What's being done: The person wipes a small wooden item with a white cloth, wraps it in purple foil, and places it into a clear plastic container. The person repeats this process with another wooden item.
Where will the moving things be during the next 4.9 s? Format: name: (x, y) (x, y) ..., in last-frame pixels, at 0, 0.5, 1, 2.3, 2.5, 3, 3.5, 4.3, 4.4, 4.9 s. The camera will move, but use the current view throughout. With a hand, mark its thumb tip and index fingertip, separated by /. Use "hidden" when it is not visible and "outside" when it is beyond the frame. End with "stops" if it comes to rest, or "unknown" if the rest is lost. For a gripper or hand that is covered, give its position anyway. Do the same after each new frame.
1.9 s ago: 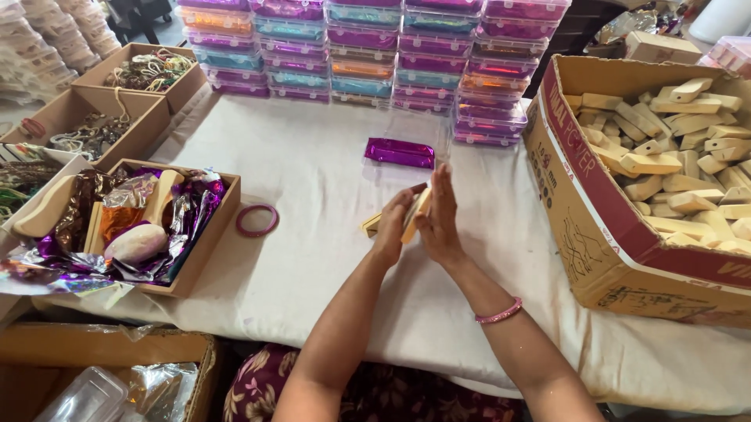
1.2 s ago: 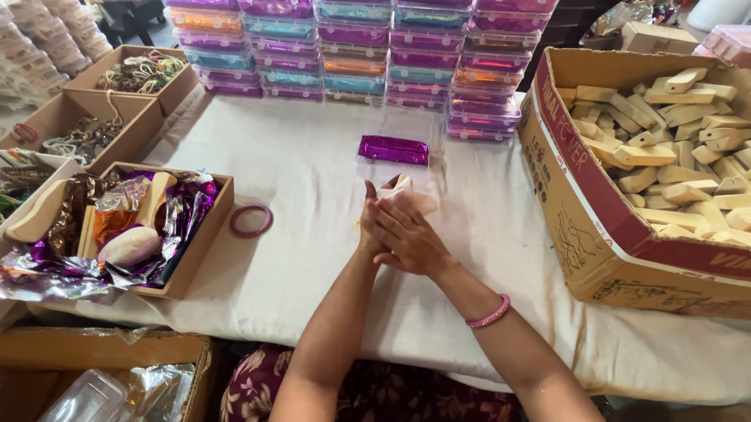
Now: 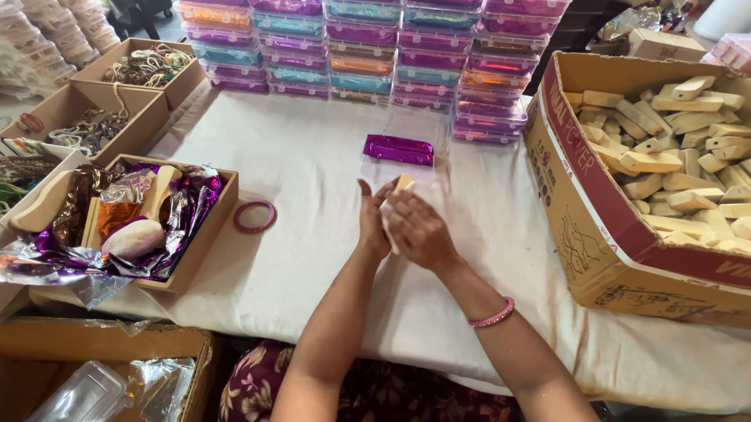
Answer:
plain wooden block: (401, 190) (392, 196) (396, 218) (428, 258) (428, 258) (428, 258) (441, 251) (411, 211) (409, 214) (414, 208)
grooved wooden block: (367, 222) (367, 222) (367, 222) (397, 190) (402, 196) (409, 208) (395, 211) stops
small white cloth: (401, 209) (386, 216) (404, 190) (392, 201) (396, 202) (451, 183) (457, 187) (422, 184) (417, 184) (428, 179)
left hand: (357, 182)/(400, 178) (349, 182)/(391, 175) (380, 183)/(407, 179) (383, 184)/(394, 171) (391, 188)/(403, 174) (406, 215)/(403, 205) (445, 266)/(444, 231) (390, 180)/(420, 175) (388, 179)/(417, 177) (416, 192)/(418, 178)
right hand: (392, 223)/(385, 205) (382, 236)/(380, 225) (399, 214)/(400, 186) (395, 217)/(388, 192) (403, 213)/(395, 194) (456, 183)/(459, 165) (468, 180)/(468, 163) (424, 198)/(424, 174) (422, 200)/(421, 175) (432, 191)/(432, 169)

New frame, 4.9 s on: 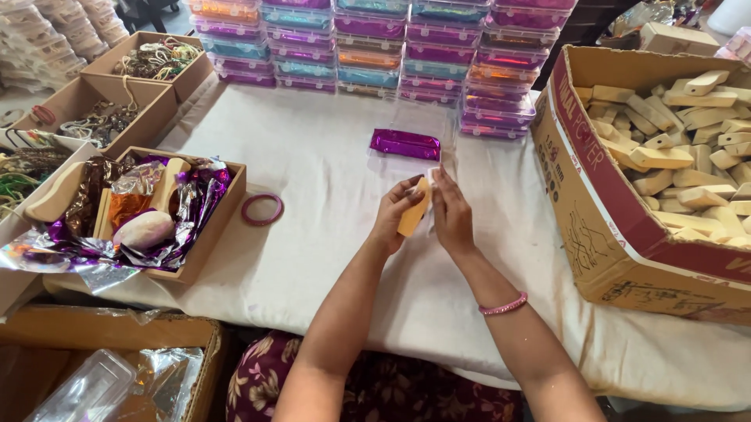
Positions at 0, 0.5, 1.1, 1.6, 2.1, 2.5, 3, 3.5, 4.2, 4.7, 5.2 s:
plain wooden block: (414, 209) (400, 219) (416, 227) (443, 245) stops
grooved wooden block: (396, 211) (396, 211) (396, 211) (396, 211) (396, 211) (396, 211) (398, 198) (399, 192) (392, 182) (399, 194) (396, 196)
small white cloth: (432, 178) (405, 191) (427, 188) (436, 191) (419, 208) (429, 197) (441, 183) (441, 186) (395, 193) (406, 198) (400, 208)
left hand: (420, 192)/(423, 177) (406, 190)/(415, 171) (415, 198)/(417, 179) (400, 198)/(393, 177) (313, 188)/(354, 67) (434, 142)/(310, 121) (422, 192)/(403, 160) (402, 187)/(389, 169) (383, 172)/(392, 165) (394, 177)/(403, 168) (389, 178)/(398, 169)
right hand: (436, 191)/(436, 169) (410, 207)/(407, 184) (423, 197)/(428, 175) (438, 202)/(429, 187) (417, 217)/(413, 198) (415, 220)/(412, 200) (445, 185)/(449, 166) (431, 187)/(442, 160) (382, 246)/(381, 199) (401, 214)/(404, 208) (401, 222)/(396, 211)

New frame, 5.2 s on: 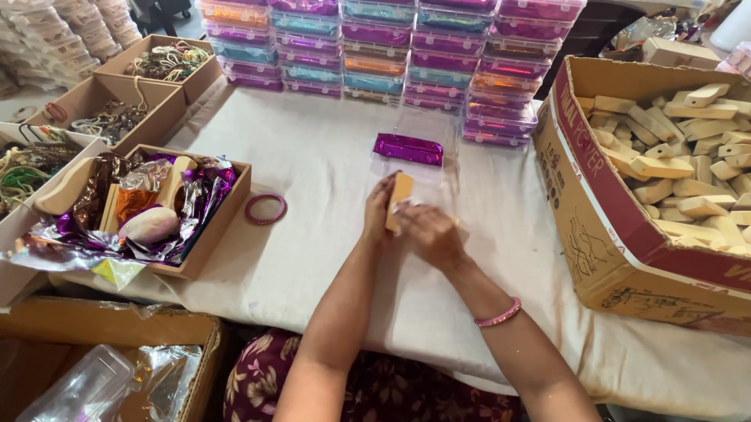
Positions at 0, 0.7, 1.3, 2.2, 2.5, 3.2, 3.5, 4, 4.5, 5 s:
grooved wooden block: (399, 199) (393, 188) (399, 190) (401, 188) (405, 202) (407, 186) (408, 210) (423, 207) (404, 196) (406, 197)
small white cloth: (402, 211) (394, 214) (400, 206) (406, 203) (420, 189) (407, 200) (436, 178) (447, 178) (415, 190) (432, 179)
left hand: (392, 181)/(402, 173) (384, 178)/(392, 172) (355, 175)/(399, 173) (364, 178)/(403, 176) (375, 177)/(416, 177) (369, 177)/(408, 171) (380, 178)/(422, 175) (424, 193)/(431, 183) (397, 185)/(405, 170) (380, 174)/(413, 170)
right hand: (403, 225)/(399, 214) (394, 229)/(386, 220) (404, 228)/(392, 219) (403, 227)/(393, 216) (419, 206)/(419, 184) (397, 231)/(392, 214) (419, 203)/(419, 186) (448, 191)/(449, 174) (414, 211)/(406, 196) (420, 202)/(411, 186)

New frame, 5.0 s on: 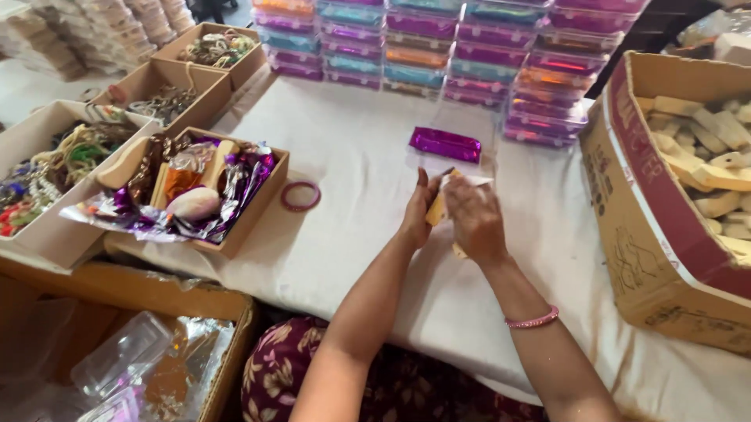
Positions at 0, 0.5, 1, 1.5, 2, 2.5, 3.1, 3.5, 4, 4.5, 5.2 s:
small white cloth: (469, 183) (475, 179) (442, 206) (437, 210) (437, 213) (464, 210) (440, 221) (495, 189) (471, 201) (473, 199) (437, 211)
left hand: (417, 175)/(451, 174) (439, 179)/(465, 179) (434, 182)/(449, 174) (430, 185)/(443, 180) (430, 185)/(443, 178) (444, 193)/(456, 181) (432, 184)/(448, 175) (457, 200)/(463, 180) (464, 213)/(460, 188) (464, 204)/(461, 181) (424, 175)/(432, 164)
right hand: (455, 204)/(447, 189) (467, 199)/(468, 180) (438, 223)/(436, 206) (439, 227)/(431, 217) (437, 230)/(429, 224) (462, 218)/(460, 209) (436, 235)/(437, 227) (499, 193)/(503, 187) (478, 202)/(472, 191) (480, 204)/(473, 191) (438, 227)/(427, 218)

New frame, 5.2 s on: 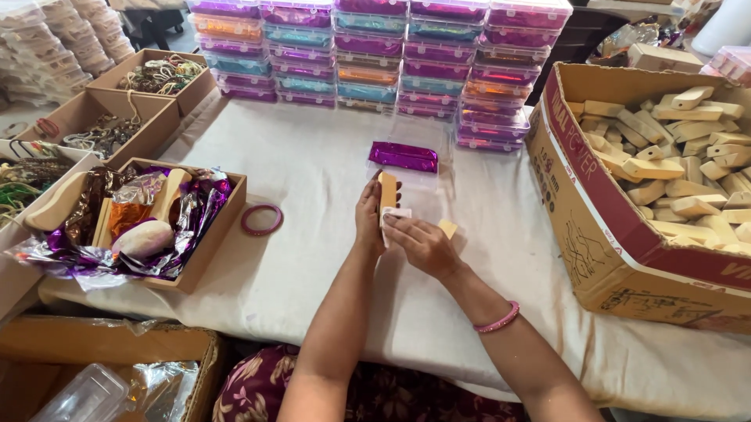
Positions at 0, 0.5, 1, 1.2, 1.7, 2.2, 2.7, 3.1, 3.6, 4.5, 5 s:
plain wooden block: (446, 230) (446, 230) (443, 237) (424, 214) (408, 218) (408, 217) (407, 219) (407, 203) (406, 209) (394, 196) (392, 193)
grooved wooden block: (387, 197) (388, 198) (365, 233) stops
small white cloth: (395, 218) (386, 227) (469, 198) (437, 202) (427, 188) (430, 185) (430, 189) (407, 207) (401, 198) (391, 206) (406, 209)
left hand: (380, 184)/(386, 172) (379, 186)/(386, 175) (445, 265)/(442, 223) (435, 219)/(420, 195) (401, 196)/(409, 183) (402, 198)/(412, 189) (404, 203)/(414, 191) (396, 196)/(406, 185) (396, 198)/(407, 188) (376, 188)/(393, 180) (394, 192)/(395, 179)
right hand: (398, 234)/(386, 227) (396, 241)/(383, 233) (490, 196)/(484, 189) (454, 205)/(446, 199) (422, 213)/(415, 197) (426, 209)/(416, 198) (416, 212)/(418, 205) (402, 226)/(400, 222) (407, 227)/(394, 214) (400, 231)/(389, 218) (408, 226)/(399, 215)

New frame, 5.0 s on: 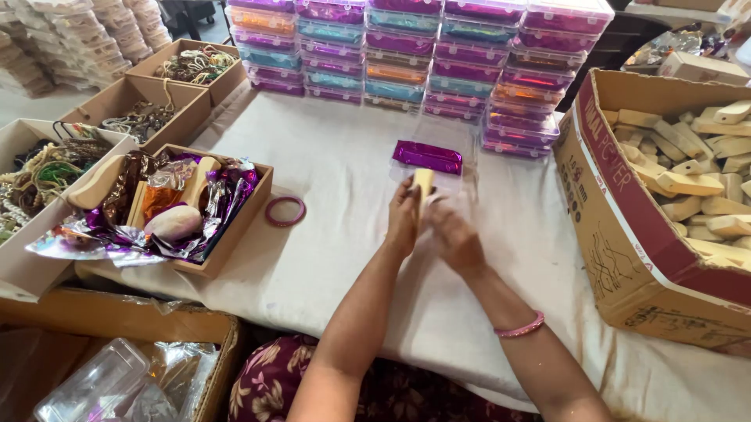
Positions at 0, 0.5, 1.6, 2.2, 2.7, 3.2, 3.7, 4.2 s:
plain wooden block: (422, 190) (435, 206) (439, 203) (446, 199) (436, 203) (441, 208) (439, 215) (439, 218)
small white cloth: (435, 207) (459, 192) (431, 214) (437, 209) (428, 221) (442, 221) (459, 212) (462, 206)
left hand: (423, 190)/(424, 176) (426, 184)/(445, 180) (406, 183)/(443, 186) (414, 183)/(443, 188) (408, 182)/(444, 188) (434, 202)/(446, 193) (436, 205)/(448, 201) (438, 205)/(452, 200)
right hand: (436, 224)/(428, 213) (450, 209)/(449, 203) (425, 228)/(421, 216) (432, 218)/(431, 210) (421, 234)/(418, 224) (435, 222)/(444, 214) (447, 213)/(455, 205) (452, 211)/(462, 204)

